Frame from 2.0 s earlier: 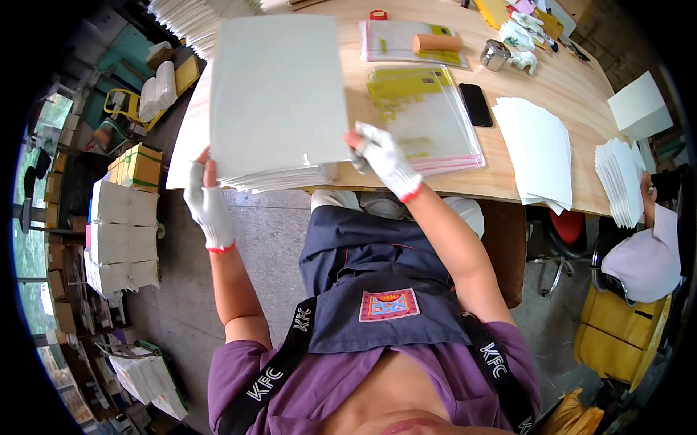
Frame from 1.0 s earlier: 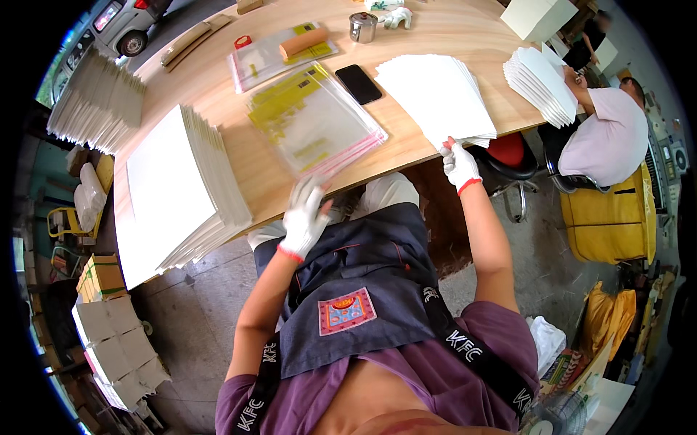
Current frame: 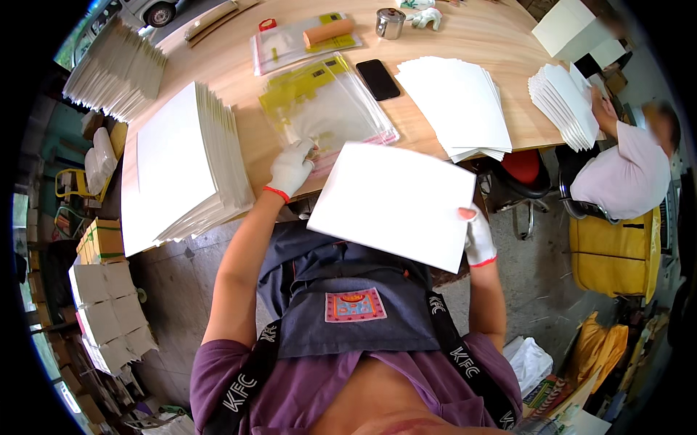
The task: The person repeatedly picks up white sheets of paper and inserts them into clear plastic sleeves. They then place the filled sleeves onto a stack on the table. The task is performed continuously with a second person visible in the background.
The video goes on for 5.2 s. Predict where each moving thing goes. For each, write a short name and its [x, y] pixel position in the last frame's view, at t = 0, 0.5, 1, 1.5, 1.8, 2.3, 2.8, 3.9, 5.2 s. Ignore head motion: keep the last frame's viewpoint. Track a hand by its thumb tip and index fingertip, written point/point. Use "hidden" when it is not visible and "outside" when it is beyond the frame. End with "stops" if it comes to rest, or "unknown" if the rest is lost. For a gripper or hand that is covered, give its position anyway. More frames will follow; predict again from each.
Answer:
white paper sheet: [394, 204] [385, 185] [378, 185] [367, 185] [363, 193] [365, 199] [333, 147] [319, 145] [323, 132]
clear plastic sleeve with yellow print: [323, 114] [323, 113] [313, 114] [306, 123] [309, 125] [304, 132] [334, 142] [325, 151] [324, 132]
left hand: [308, 164]/[312, 150] [300, 166]/[309, 156] [304, 175]/[316, 151] [311, 179]/[328, 168] [302, 182]/[319, 174] [311, 189]/[325, 180] [342, 210]/[346, 205] [295, 214]/[300, 213] [295, 178]/[299, 176]
right hand: [461, 209]/[445, 196] [436, 216]/[432, 210] [426, 217]/[421, 213] [422, 213]/[414, 205] [418, 221]/[410, 214] [413, 227]/[407, 222] [372, 198]/[362, 190] [462, 232]/[468, 230] [360, 175]/[360, 161]

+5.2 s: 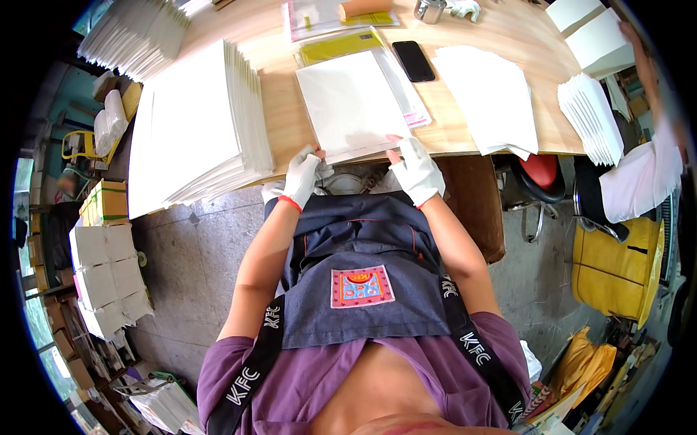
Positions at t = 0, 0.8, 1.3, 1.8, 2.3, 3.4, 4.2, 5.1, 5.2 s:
white paper sheet: [353, 105] [337, 71] [183, 114] [196, 118] stops
clear plastic sleeve with yellow print: [353, 105] [337, 71] [183, 114] [196, 118] stops
white paper sheet: [495, 99] [495, 99] [495, 99] [495, 99] [495, 100] [484, 126] [414, 163] [378, 146] [365, 115]
clear plastic sleeve with yellow print: hidden hidden [362, 87] [362, 87] [362, 87] [358, 86] [360, 82] [365, 125] [363, 112]
left hand: [318, 149]/[321, 148] [270, 83]/[274, 72] [143, 177]/[147, 167] [143, 187]/[126, 179] [348, 135]/[347, 109] [344, 142]/[347, 127] [326, 125]/[341, 111] [371, 184]/[381, 182] [370, 184]/[377, 183]
right hand: [388, 154]/[391, 139] [366, 167]/[371, 145] [371, 168]/[370, 141] [370, 169]/[373, 150] [487, 148]/[480, 147] [507, 176]/[505, 165] [449, 210]/[443, 205] [394, 202]/[388, 196] [396, 179]/[384, 170]

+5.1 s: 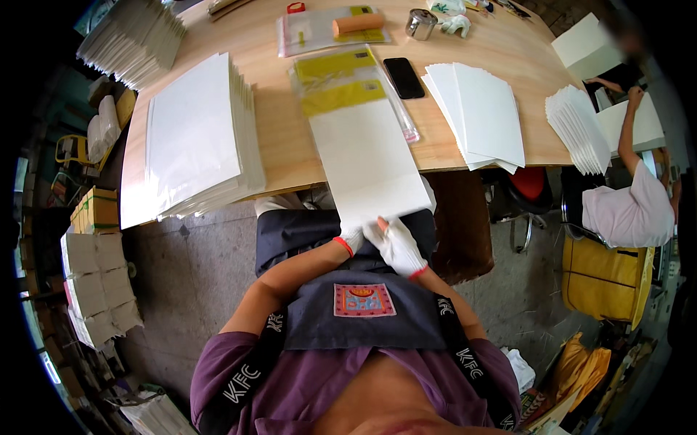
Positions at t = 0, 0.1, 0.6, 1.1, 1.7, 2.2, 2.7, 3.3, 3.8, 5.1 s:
white paper sheet: [368, 163] [356, 132] [355, 130] [351, 137] [343, 145] [303, 122] [190, 133] stops
clear plastic sleeve with yellow print: [355, 141] [354, 129] [354, 128] [352, 137] [343, 145] [304, 122] [191, 133] stops
white paper sheet: [486, 113] [486, 113] [486, 113] [486, 113] [486, 113] [486, 113] [486, 113] [484, 115] [486, 136] [396, 188]
left hand: [361, 200]/[371, 198] [360, 200]/[366, 199] [324, 198]/[330, 198] [313, 203]/[315, 207] [310, 199]/[309, 193] [261, 199]/[254, 182] [152, 204]/[148, 190] [265, 222]/[263, 210] [332, 150]/[337, 134] [314, 141]/[322, 129]
right hand: [383, 218]/[378, 212] [385, 195]/[374, 186] [335, 206]/[339, 197] [482, 233]/[484, 226] [395, 185]/[401, 185] [367, 168]/[361, 166] [243, 151]/[253, 170] [474, 153]/[476, 142] [463, 181]/[468, 183] [450, 217]/[440, 210]

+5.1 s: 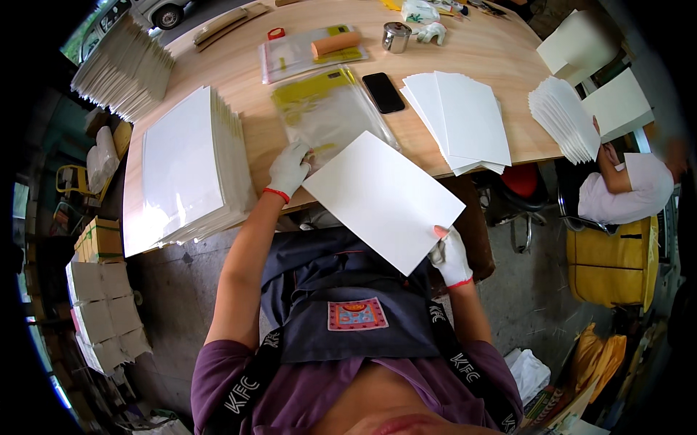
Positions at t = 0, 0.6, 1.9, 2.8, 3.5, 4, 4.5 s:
white paper sheet: [383, 201] [383, 192] [339, 150] [338, 152] [326, 158] [242, 141] [183, 163]
clear plastic sleeve with yellow print: [327, 122] [330, 122] [338, 145] [337, 152] [326, 158] [242, 141] [183, 163]
left hand: [302, 163]/[309, 151] [299, 158]/[312, 150] [344, 217]/[349, 212] [307, 217]/[315, 219] [296, 213]/[292, 206] [201, 229]/[197, 212] [181, 262]/[174, 252]
right hand: [439, 224]/[430, 218] [434, 221]/[426, 217] [374, 208]/[363, 202] [460, 234]/[463, 235] [382, 190]/[389, 187] [320, 177]/[315, 177] [312, 165]/[309, 171]

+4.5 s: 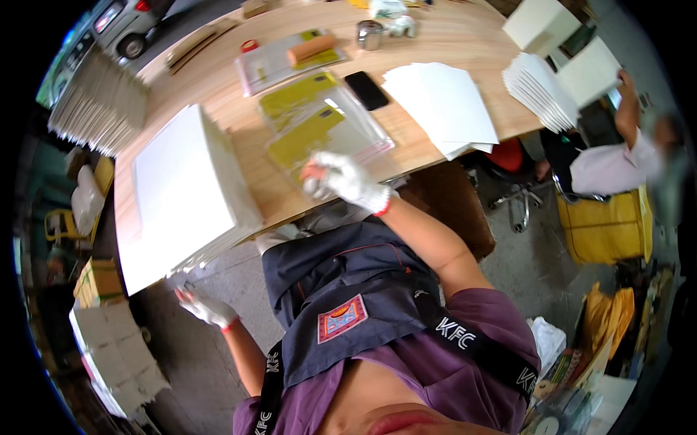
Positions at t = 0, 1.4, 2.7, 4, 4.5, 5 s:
white paper sheet: [449, 107] [392, 210] [369, 189] [323, 153] [323, 150] [317, 161]
clear plastic sleeve with yellow print: [325, 144] [325, 129] [298, 134] [320, 148] [327, 154] [318, 161]
left hand: [190, 290]/[180, 281] [311, 175]/[312, 164] [321, 174]/[322, 166] [308, 220]/[313, 218] [310, 227]/[309, 214] [299, 219]/[295, 218]
right hand: [314, 170]/[311, 176] [464, 190]/[445, 185] [433, 200]/[419, 201] [349, 212]/[348, 209] [433, 224]/[438, 223] [371, 178]/[379, 173]

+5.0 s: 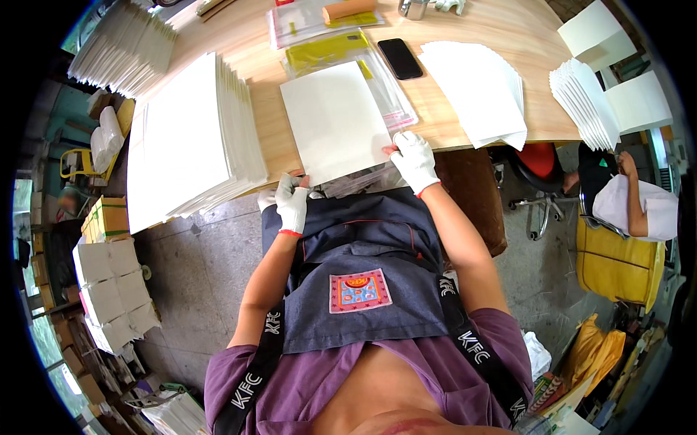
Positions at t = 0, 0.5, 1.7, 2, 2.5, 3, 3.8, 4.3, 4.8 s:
white paper sheet: [335, 123] [335, 115] [184, 138] stops
clear plastic sleeve with yellow print: [335, 123] [335, 115] [184, 138] stops
white paper sheet: [473, 92] [473, 92] [473, 92] [474, 91] [474, 94] [479, 114] [410, 153] [401, 150] [391, 154]
clear plastic sleeve with yellow print: hidden hidden [344, 113] [344, 113] [346, 96] [344, 95] [332, 88] [333, 91] [330, 96]
left hand: [307, 179]/[303, 177] [308, 160]/[305, 156] [192, 233]/[177, 224] [328, 201]/[324, 177] [341, 130]/[338, 110] [349, 134]/[345, 115] [321, 126]/[327, 116] [321, 141]/[326, 121] [339, 148]/[356, 139]
right hand: [389, 150]/[399, 146] [397, 151]/[399, 164] [309, 107]/[308, 121] [486, 148]/[481, 146] [483, 137]/[483, 143] [511, 157]/[510, 147] [455, 187]/[449, 177] [442, 189]/[434, 184] [432, 189]/[425, 187]

